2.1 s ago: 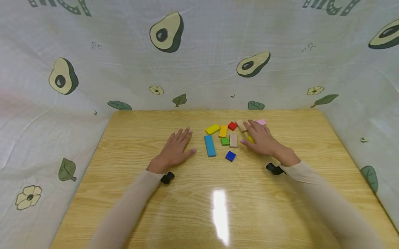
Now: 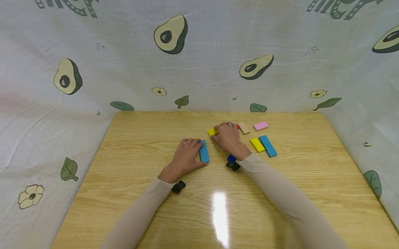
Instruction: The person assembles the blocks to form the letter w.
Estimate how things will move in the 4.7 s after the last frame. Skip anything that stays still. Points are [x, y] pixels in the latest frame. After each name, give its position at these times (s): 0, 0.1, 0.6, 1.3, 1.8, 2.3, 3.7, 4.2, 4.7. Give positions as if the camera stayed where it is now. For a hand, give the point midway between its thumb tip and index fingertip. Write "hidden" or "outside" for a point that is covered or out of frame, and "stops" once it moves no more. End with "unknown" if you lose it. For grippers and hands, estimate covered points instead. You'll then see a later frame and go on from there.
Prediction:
long light blue block: [204, 151] [200, 152] [174, 155] [167, 156] stops
yellow rectangular block: [213, 131] [212, 131] [211, 132] [211, 132] [205, 134] [179, 137] [162, 140] stops
left hand: [206, 154] [202, 155] [176, 159] [168, 160] [166, 157] [167, 159] [167, 159] [167, 159] [167, 154]
right hand: [214, 133] [213, 133] [212, 133] [212, 132] [204, 134] [177, 138] [162, 138] [164, 140] [188, 141]

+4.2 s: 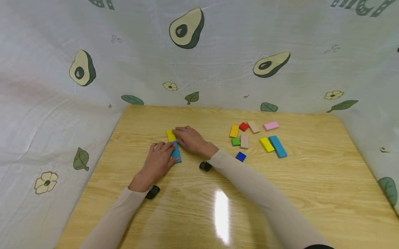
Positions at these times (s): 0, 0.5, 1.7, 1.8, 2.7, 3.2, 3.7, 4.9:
dark blue square block: [241, 157] hidden [242, 157] [241, 157] [219, 161] [196, 164] [190, 164] [189, 163]
left hand: [176, 155] [176, 150] stops
right hand: [173, 136] [198, 138] [244, 157] [244, 157] [218, 163] [194, 166] [188, 166] [218, 151]

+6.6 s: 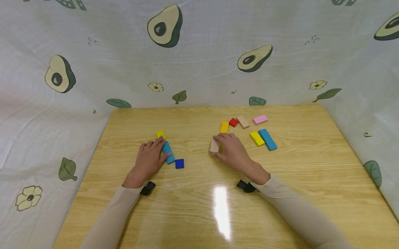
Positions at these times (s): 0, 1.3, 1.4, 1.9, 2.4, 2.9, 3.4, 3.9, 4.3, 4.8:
plain wooden block: [214, 145] [188, 151] stops
orange rectangular block: [224, 127] [224, 127] [224, 127] [224, 127] [224, 127] [225, 127] [223, 127] [206, 131] [194, 133] [192, 136]
right hand: [215, 146] [188, 153] [191, 152] [216, 139] [229, 132] [225, 128] [222, 128] [205, 132] [192, 135] [189, 137]

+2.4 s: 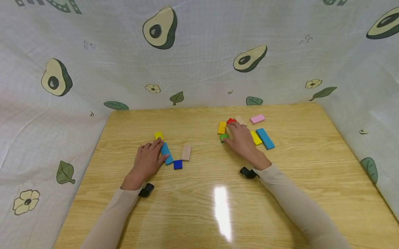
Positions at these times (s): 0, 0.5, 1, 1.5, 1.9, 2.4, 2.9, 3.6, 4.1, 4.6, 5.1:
orange rectangular block: [222, 127] [222, 127] [221, 127] [203, 131] [191, 134] [189, 137] stops
right hand: [226, 132] [222, 128] [220, 128] [202, 132] [190, 136] [187, 137] [188, 138] [187, 139] [200, 135] [220, 137] [225, 140]

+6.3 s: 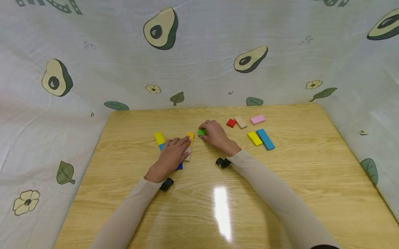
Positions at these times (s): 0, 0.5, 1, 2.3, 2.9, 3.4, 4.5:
plain wooden block: [241, 122] [241, 122] [241, 122] [239, 122] [239, 123] [238, 123] [208, 140]
right hand: [201, 133] [197, 132] [209, 127] [243, 122] [242, 122] [241, 124] [209, 140]

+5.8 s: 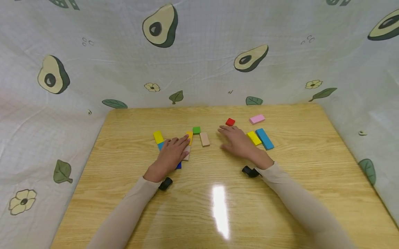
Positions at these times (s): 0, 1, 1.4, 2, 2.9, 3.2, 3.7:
yellow rectangular block: [254, 138] [253, 139] [252, 141] [230, 150] [210, 156] stops
right hand: [221, 138] [256, 139] [252, 142] [229, 151] [208, 158] stops

